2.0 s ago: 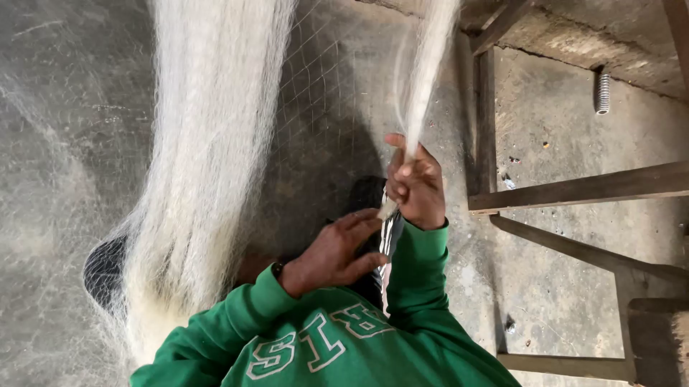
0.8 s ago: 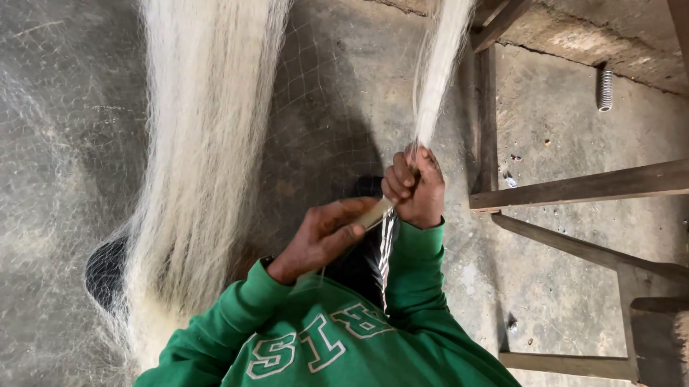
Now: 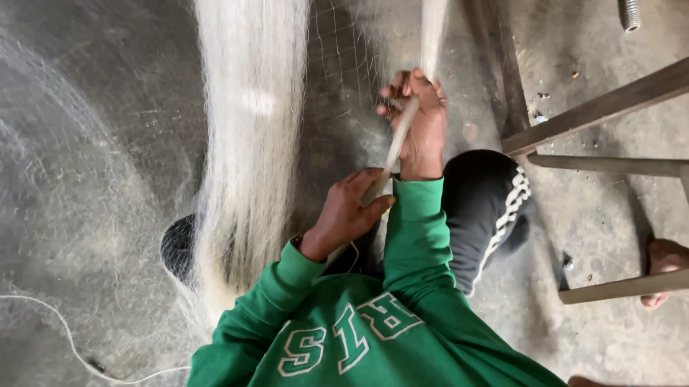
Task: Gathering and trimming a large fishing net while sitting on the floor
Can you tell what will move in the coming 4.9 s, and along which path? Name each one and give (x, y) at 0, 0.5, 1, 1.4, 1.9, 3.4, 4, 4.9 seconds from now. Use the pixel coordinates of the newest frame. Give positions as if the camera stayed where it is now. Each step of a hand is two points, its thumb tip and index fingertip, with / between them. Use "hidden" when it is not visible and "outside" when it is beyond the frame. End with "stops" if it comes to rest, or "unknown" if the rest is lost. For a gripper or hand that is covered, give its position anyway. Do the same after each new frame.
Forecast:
white nylon fishing net: (264, 140) (290, 165) (256, 117) (296, 61) (337, 11) outside stops
left hand: (391, 199)/(386, 172) (336, 195)/(341, 182) (259, 164)/(259, 162) (260, 129)/(260, 126) (375, 148)/(375, 139) (450, 107)/(439, 71) (391, 56)/(374, 36) (416, 72)/(407, 68)
right hand: (415, 71)/(409, 94) (466, 83)/(444, 77) (431, 80)/(418, 84) (471, 60)/(477, 53) (476, 56)/(459, 67) (436, 20)/(418, 5) (474, 17)/(468, 36) (461, 15)/(457, 31)

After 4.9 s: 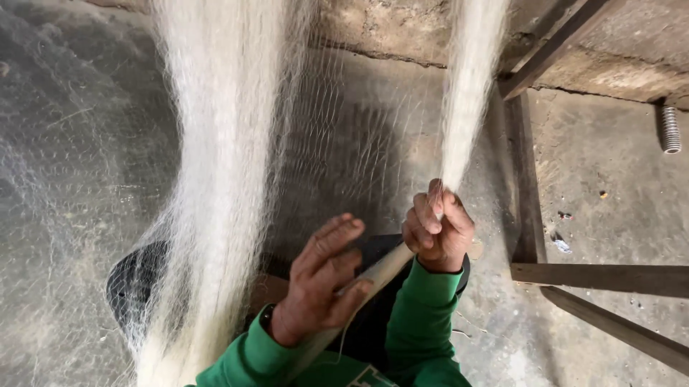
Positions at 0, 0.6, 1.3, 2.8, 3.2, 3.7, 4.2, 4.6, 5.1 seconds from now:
white nylon fishing net: (231, 172) (229, 170) (228, 175) (231, 178) (232, 173) (231, 173) (230, 184) (225, 213) (233, 188)
left hand: (365, 285)/(362, 262) (409, 300)/(404, 264) (404, 290)/(396, 248) (381, 265)/(365, 227) (400, 284)/(394, 258) (362, 249)/(346, 221) (383, 299)/(377, 274) outside/(461, 344) (431, 276)/(413, 222)
right hand: (445, 195)/(439, 213) (394, 206)/(395, 200) (431, 209)/(395, 184) (433, 209)/(410, 180) (433, 205)/(427, 212) (449, 211)/(404, 188) (443, 203)/(437, 216) (449, 211)/(445, 218) (422, 207)/(408, 185)

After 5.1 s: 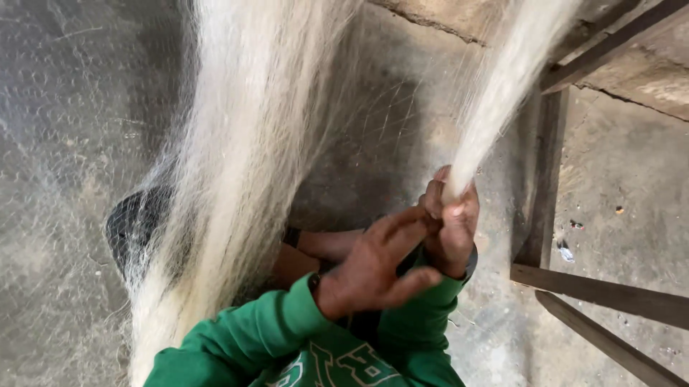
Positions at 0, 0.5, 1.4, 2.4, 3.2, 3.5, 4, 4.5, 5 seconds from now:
white nylon fishing net: (253, 151) (252, 151) (240, 144) (251, 140) (243, 139) stops
left hand: (451, 278)/(441, 218) (389, 220)/(375, 192) (315, 171)/(320, 159) (370, 207)/(361, 189) (349, 182)/(318, 165) (304, 155)/(295, 159) (361, 232)/(344, 229) (413, 273)/(414, 263) (432, 289)/(429, 238)
right hand: (456, 205)/(442, 177) (476, 194)/(462, 202) (465, 190)/(449, 198) (465, 215)/(429, 169) (461, 197)/(450, 216) (449, 206)/(437, 200) (443, 202)/(442, 208) (475, 198)/(469, 204) (418, 201)/(426, 170)

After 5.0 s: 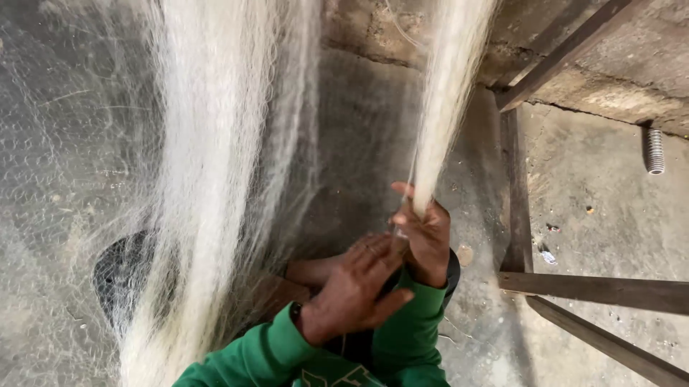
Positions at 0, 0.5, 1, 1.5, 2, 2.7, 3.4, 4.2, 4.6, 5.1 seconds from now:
white nylon fishing net: (226, 172) (224, 176) (219, 181) (197, 176) (240, 167) (237, 167) (236, 169) (236, 170) (240, 172) (226, 174)
left hand: (413, 293)/(405, 244) (353, 240)/(340, 224) (304, 218)/(293, 219) (257, 177)/(251, 171) (344, 238)/(330, 225) (391, 273)/(389, 262) (397, 260)/(386, 233) (387, 278)/(391, 276) (355, 239)/(350, 229) (298, 197)/(299, 196)
right hand: (393, 213)/(397, 186) (448, 208)/(441, 222) (433, 210)/(419, 204) (432, 214)/(411, 201) (418, 211)/(410, 215) (409, 207)/(411, 224) (391, 206)/(389, 196) (430, 211)/(422, 214) (434, 207)/(431, 207) (427, 219)/(422, 231)

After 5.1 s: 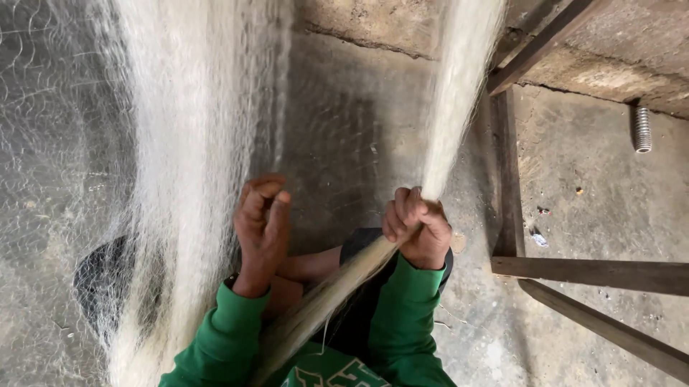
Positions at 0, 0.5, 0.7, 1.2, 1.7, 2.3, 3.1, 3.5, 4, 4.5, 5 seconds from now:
left hand: (283, 192)/(284, 192) (343, 228)/(331, 216) (377, 267)/(370, 246) (343, 240)/(341, 241) (359, 239)/(343, 222) (363, 261)/(374, 249) (253, 200)/(244, 188) (227, 186)/(248, 182) (374, 275)/(368, 251) (331, 246)/(328, 244) (377, 264)/(386, 241)
right hand: (418, 209)/(413, 221) (432, 207)/(414, 213) (415, 204)/(410, 218) (425, 198)/(412, 193) (420, 207)/(417, 200) (408, 195)/(400, 198) (427, 201)/(418, 214) (431, 194)/(425, 212) (370, 213)/(377, 176) (415, 191)/(411, 214) (368, 202)/(368, 212)

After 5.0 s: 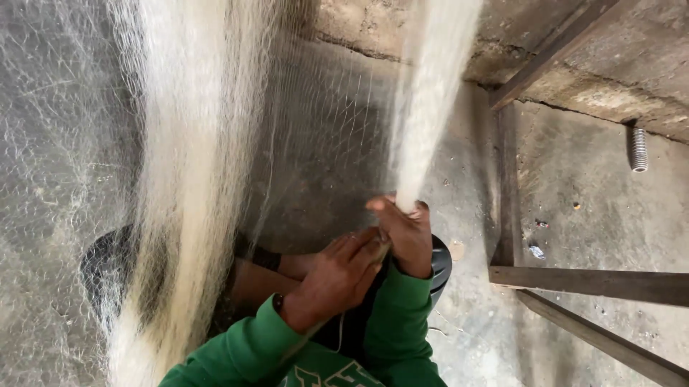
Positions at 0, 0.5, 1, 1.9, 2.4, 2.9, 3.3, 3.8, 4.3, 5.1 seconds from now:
white nylon fishing net: (210, 172) (215, 174) (206, 182) (205, 178) (209, 175) (208, 176) (205, 177) (203, 173) (206, 176) (192, 183)
left hand: (379, 261)/(388, 239) (350, 239)/(336, 223) (334, 265)/(344, 260) (380, 260)/(370, 239) (366, 279)/(363, 273) (393, 291)/(390, 244) (338, 228)/(328, 212) (369, 257)/(381, 249) (254, 181)/(254, 176) (261, 197)/(245, 181)
right hand: (373, 201)/(372, 211) (422, 200)/(407, 215) (421, 197)/(418, 219) (394, 197)/(383, 208) (418, 192)/(409, 192) (369, 201)/(364, 201) (422, 200)/(412, 217) (413, 196)/(401, 207) (423, 212)/(407, 208) (392, 201)/(393, 188)

